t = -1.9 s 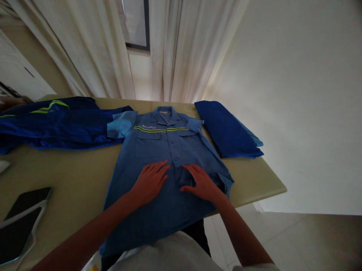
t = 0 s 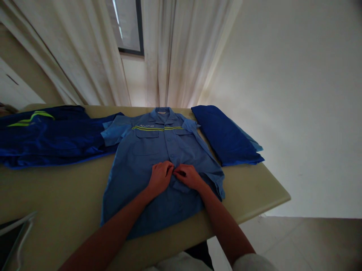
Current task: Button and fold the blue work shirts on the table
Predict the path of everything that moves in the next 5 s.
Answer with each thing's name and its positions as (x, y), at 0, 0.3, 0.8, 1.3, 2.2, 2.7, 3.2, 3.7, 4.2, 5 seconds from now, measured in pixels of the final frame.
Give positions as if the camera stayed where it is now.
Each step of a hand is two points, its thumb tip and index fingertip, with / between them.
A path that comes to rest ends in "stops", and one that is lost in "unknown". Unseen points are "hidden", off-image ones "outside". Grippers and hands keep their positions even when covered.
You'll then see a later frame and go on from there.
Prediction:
light blue work shirt with yellow chest stripes: (164, 160) (164, 161) (164, 166) (165, 166) (165, 166) (165, 171) (165, 171) (165, 169) (164, 171) (164, 167)
left hand: (171, 168)/(173, 168) (173, 167)/(175, 169) (177, 195)/(183, 183) (170, 151)/(171, 153) (171, 158)/(173, 151) (164, 152)/(166, 149) (168, 142)/(169, 143) (168, 142)/(173, 141) (174, 152)/(178, 146) (166, 133)/(166, 133)
right hand: (174, 174)/(174, 175) (174, 172)/(176, 175) (178, 167)/(177, 164) (174, 159)/(174, 160) (175, 157)/(175, 149) (171, 150)/(170, 147) (171, 149)/(170, 149) (175, 145)/(175, 146) (176, 137)/(176, 140) (169, 135)/(167, 133)

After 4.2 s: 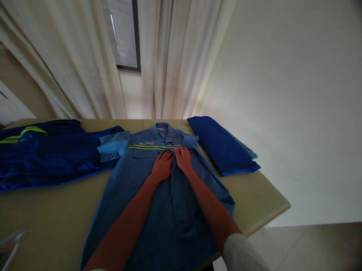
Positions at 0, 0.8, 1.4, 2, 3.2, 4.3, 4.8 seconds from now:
left hand: (173, 163)/(177, 157) (164, 144)/(163, 145) (165, 142)/(165, 143) (166, 143)/(165, 143) (164, 144)/(166, 142) (165, 142)/(166, 142) (167, 143)/(169, 142)
right hand: (174, 148)/(174, 151) (167, 146)/(165, 145) (167, 144)/(166, 146) (168, 144)/(167, 145) (168, 143)/(166, 144) (168, 143)/(165, 145) (170, 142)/(170, 145)

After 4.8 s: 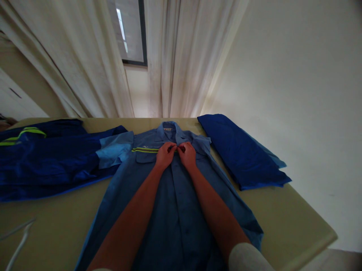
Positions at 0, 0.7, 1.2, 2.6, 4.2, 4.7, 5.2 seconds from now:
left hand: (174, 146)/(176, 145) (175, 152)/(178, 144) (174, 151)/(176, 145) (112, 141)/(106, 147) (105, 150)/(88, 155) (93, 142)/(79, 135) (163, 169)/(160, 156)
right hand: (178, 146)/(178, 148) (179, 145)/(180, 140) (189, 141)/(190, 138) (185, 144)/(182, 142) stops

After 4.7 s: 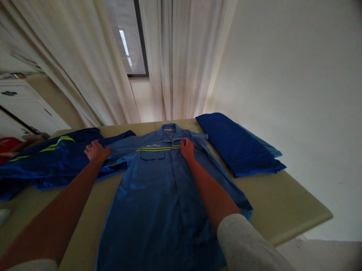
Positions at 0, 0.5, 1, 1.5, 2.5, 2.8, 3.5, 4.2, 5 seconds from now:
light blue work shirt with yellow chest stripes: (170, 185) (172, 184) (174, 184) (174, 184) (174, 188) (174, 190) (178, 195) (177, 184) (176, 182)
left hand: (109, 145)/(99, 140) (166, 163)/(163, 153) (165, 163)/(162, 153) (165, 162)/(162, 153) (162, 163)/(163, 158) (176, 204)/(177, 189) (184, 211)/(188, 197) (177, 157)/(178, 159) (174, 149)/(175, 148)
right hand: (183, 142)/(181, 140) (182, 141)/(182, 139) (209, 134)/(208, 132) (200, 141)/(201, 133) (226, 200)/(228, 180) (258, 231)/(238, 207) (186, 177)/(187, 174) (181, 142)/(182, 145) (177, 150)/(179, 149)

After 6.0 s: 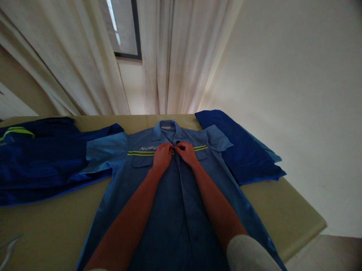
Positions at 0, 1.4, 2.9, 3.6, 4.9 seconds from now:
light blue work shirt with yellow chest stripes: (173, 189) (173, 189) (173, 192) stops
left hand: (170, 149)/(173, 149) (168, 148)/(170, 144) (173, 146)/(171, 148) (169, 173)/(175, 167) (173, 169)/(176, 169)
right hand: (175, 148)/(176, 149) (173, 150)/(172, 150) (176, 151)/(178, 154) (175, 175)/(176, 170) (180, 169)/(177, 168)

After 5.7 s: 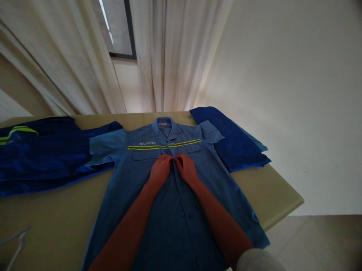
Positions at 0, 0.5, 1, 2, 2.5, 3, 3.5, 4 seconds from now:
left hand: (170, 161)/(174, 161) (169, 162)/(173, 161) (169, 161)/(172, 162) (171, 161)/(174, 160) (172, 162)/(173, 161) (174, 161)/(176, 152) (168, 156)/(172, 152) (174, 175)/(176, 177)
right hand: (176, 159)/(175, 160) (177, 161)/(175, 160) (176, 162)/(175, 161) (175, 161)/(174, 161) (174, 159)/(174, 160) (183, 154)/(181, 153) (178, 176)/(178, 174) (178, 176)/(178, 174)

